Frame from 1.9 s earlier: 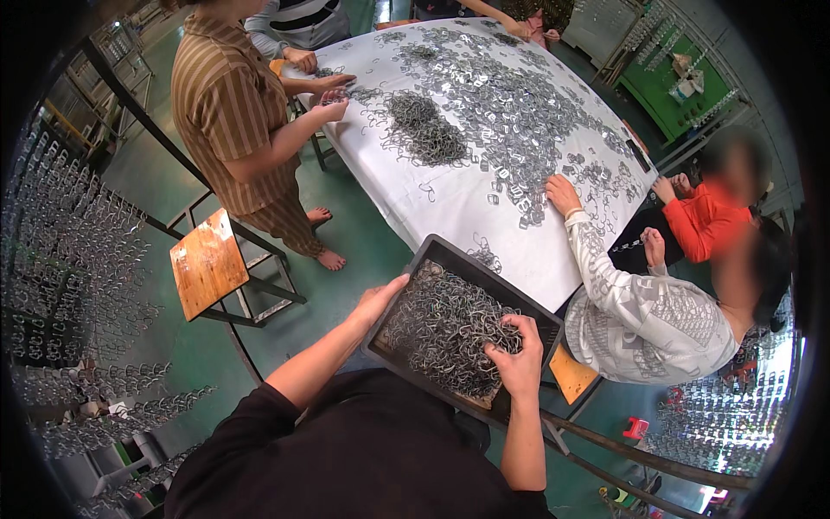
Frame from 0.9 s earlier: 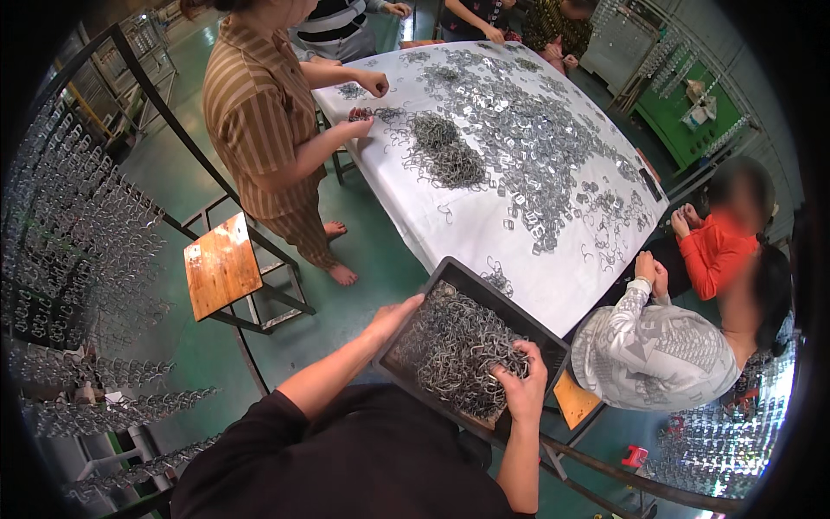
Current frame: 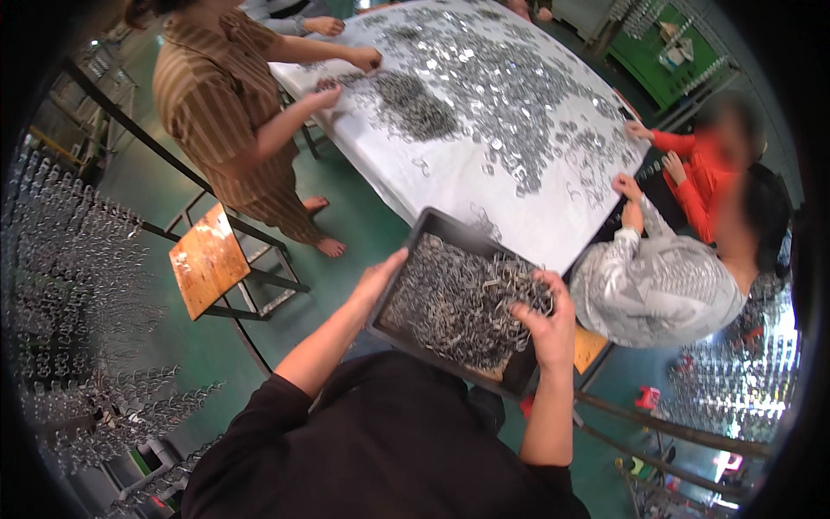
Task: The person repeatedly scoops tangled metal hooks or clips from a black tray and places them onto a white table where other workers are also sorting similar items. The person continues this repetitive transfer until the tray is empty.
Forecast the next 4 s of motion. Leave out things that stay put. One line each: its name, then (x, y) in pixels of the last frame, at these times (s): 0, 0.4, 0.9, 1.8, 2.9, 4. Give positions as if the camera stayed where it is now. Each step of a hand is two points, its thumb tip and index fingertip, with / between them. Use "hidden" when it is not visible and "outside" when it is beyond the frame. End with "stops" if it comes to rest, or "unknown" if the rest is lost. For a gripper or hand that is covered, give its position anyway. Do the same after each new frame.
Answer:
clump of tangled metal hooks: (521, 297) (534, 264) (470, 106) hidden hidden hidden
left hand: (404, 251)/(408, 269) (406, 253)/(410, 271) (410, 261)/(405, 286) (410, 263)/(396, 285) (408, 249)/(407, 267) (409, 248)/(412, 264)
right hand: (517, 309)/(532, 284) (544, 268)/(552, 236) (473, 87)/(478, 75) (442, 118)/(446, 100) (462, 278)/(498, 267) (441, 300)/(451, 258)

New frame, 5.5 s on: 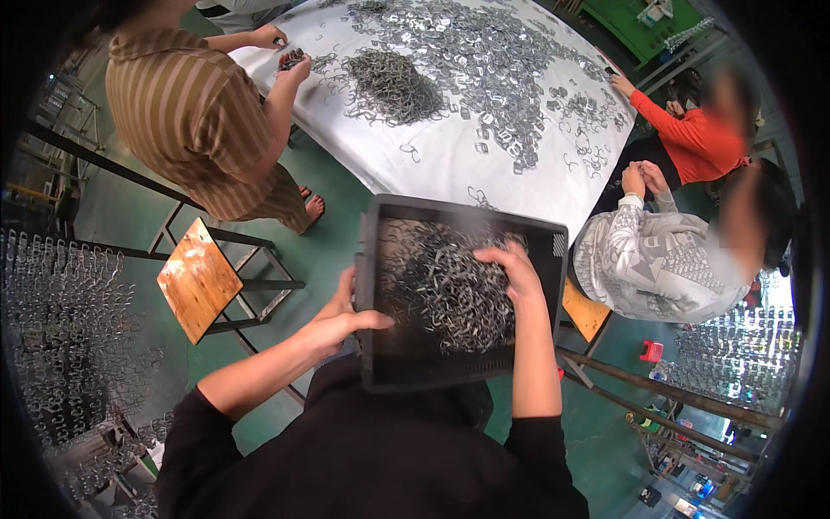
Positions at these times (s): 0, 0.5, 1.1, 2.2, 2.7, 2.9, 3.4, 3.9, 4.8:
black plastic tray: (460, 291) (348, 229) (352, 203) (353, 193) stops
clump of tangled metal hooks: (473, 270) (347, 197) (349, 150) (340, 174) (344, 158) (347, 164) (339, 162) (345, 155) (358, 150)
left hand: (390, 320)/(370, 264) (302, 295)/(278, 270) (296, 247)/(295, 246) (295, 231)/(293, 229) (294, 227)/(293, 224) (292, 229)/(293, 225) (284, 232)/(294, 234) stops
right hand: (479, 255)/(476, 241) (336, 192)/(332, 182) (346, 162)/(351, 117) (353, 184)/(343, 138) (348, 170)/(349, 123) (347, 171)/(353, 134) (339, 179)/(345, 140) (344, 169)/(350, 131) (350, 154)/(357, 132)

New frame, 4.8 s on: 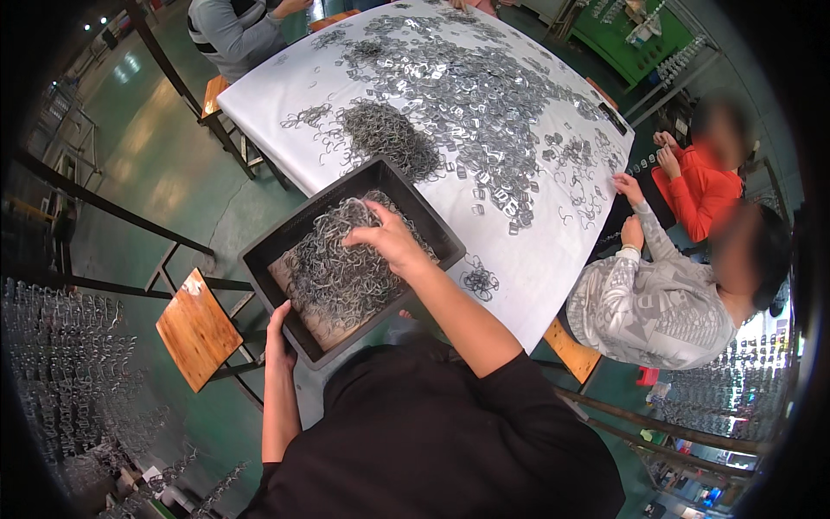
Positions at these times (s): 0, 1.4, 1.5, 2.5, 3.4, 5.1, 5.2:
black plastic tray: (353, 259) (351, 267) (351, 268) (340, 273) hidden hidden (328, 292)
clump of tangled metal hooks: (354, 228) (394, 206) (397, 202) (584, 125) (605, 127) (573, 163) (573, 163)
left hand: (286, 301)/(294, 301) (288, 302)/(294, 298) (288, 302)/(294, 298) (246, 311)/(266, 309) unknown
right hand: (347, 237)/(353, 206) (391, 201)/(396, 183) (395, 195)/(399, 178) (594, 111)/(591, 113) (611, 119)/(608, 119) (590, 158)/(598, 159) (588, 157)/(594, 156)

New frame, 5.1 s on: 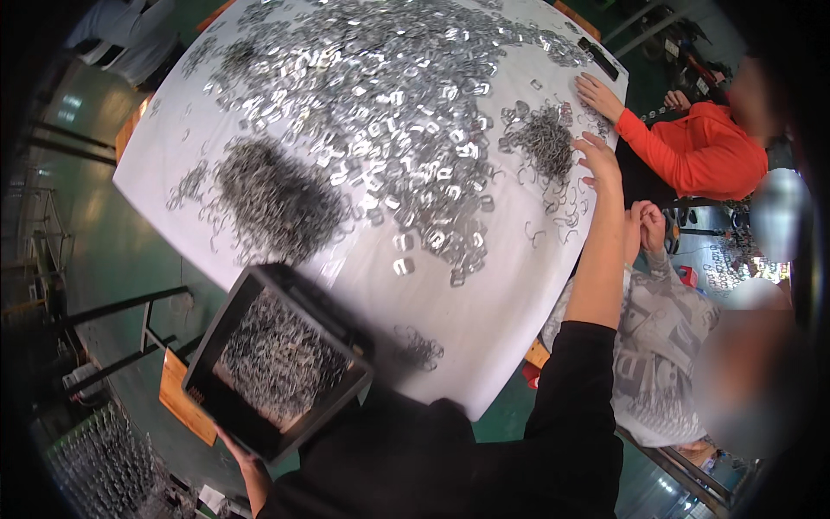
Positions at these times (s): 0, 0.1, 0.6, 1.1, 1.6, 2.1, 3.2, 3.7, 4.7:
clump of tangled metal hooks: hidden hidden hidden (294, 357) (273, 369) (254, 381) (266, 355) (274, 355) (275, 352)
right hand: (570, 141)/(582, 134) (567, 148)/(575, 137) (322, 383)/(289, 332) (315, 370)/(285, 343) (286, 381)/(258, 355) (268, 387)/(247, 366) (272, 357)/(268, 326) (260, 361)/(262, 327) (262, 349)/(261, 323)

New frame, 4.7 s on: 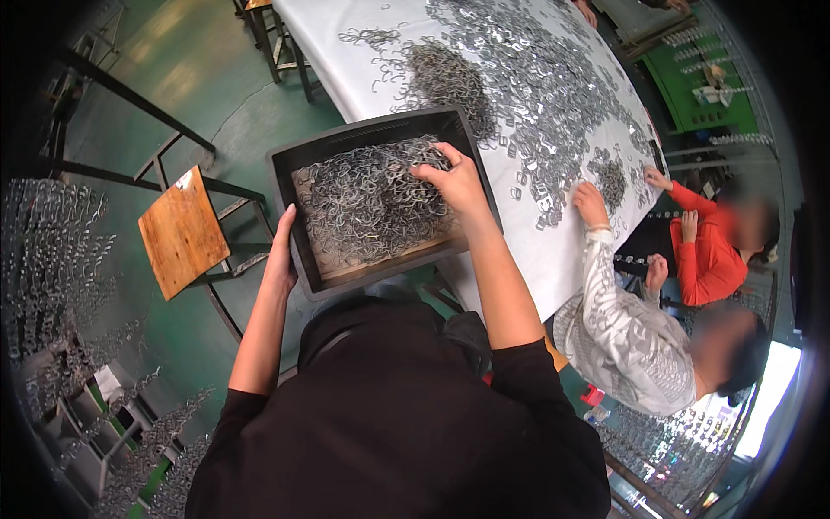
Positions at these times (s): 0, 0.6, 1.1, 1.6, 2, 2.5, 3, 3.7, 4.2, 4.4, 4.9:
black plastic tray: (383, 201) (387, 200) (378, 202) (349, 214) (333, 223) (345, 216) (363, 209) (379, 201) (436, 85) (465, 39) (487, 14)
clump of tangled metal hooks: (415, 182) (450, 160) (614, 149) (649, 169) (616, 181) stops
left hand: (291, 205)/(311, 208) (293, 206)/(310, 207) (277, 213)/(292, 217) (251, 229)/(271, 227) (239, 235)/(258, 232) (246, 239)/(262, 236) (263, 234)/(283, 235) (290, 236)/(305, 234) (308, 89)/(336, 92) (340, 34)/(366, 40) outside
right hand: (415, 168)/(421, 151) (462, 157)/(465, 135) (624, 143)/(622, 131) (653, 168)/(658, 175) (617, 181)/(632, 186) (636, 186)/(642, 183) (630, 154)/(632, 140) (469, 172)/(482, 147) (556, 76)/(562, 68) (579, 35)/(588, 37) (578, 27)/(591, 30)

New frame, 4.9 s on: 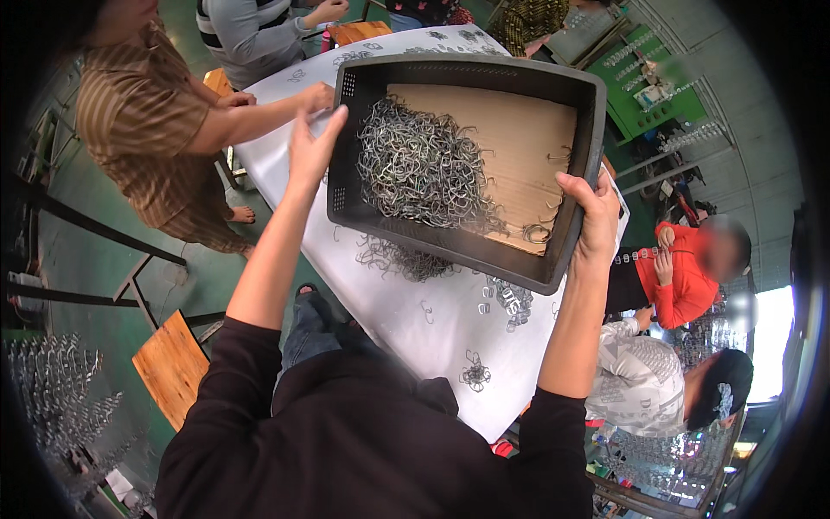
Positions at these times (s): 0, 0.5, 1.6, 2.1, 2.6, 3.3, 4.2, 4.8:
black plastic tray: (467, 166) (423, 103) (360, 75) (384, 88) (382, 94) (395, 64) (381, 57) (380, 55)
large clump of tangled metal hooks: (419, 166) (419, 166) (348, 105) (349, 76) (348, 35) (318, 52) (291, 102) (291, 102)
left hand: (350, 112)/(341, 101) (498, 139)/(512, 98) (352, 113)/(361, 79) (370, 65)/(369, 38) (385, 17)/outside (333, 30)/(328, 10) (364, 97)/(371, 87) (376, 94)/(377, 90)
right hand: (564, 177)/(573, 165) (501, 114)/(528, 114) (397, 72)/(422, 71) (424, 88)/(444, 92) (434, 93)/(451, 98) (419, 59)/(445, 61) (402, 44)/(431, 42) (398, 43)/(428, 37)

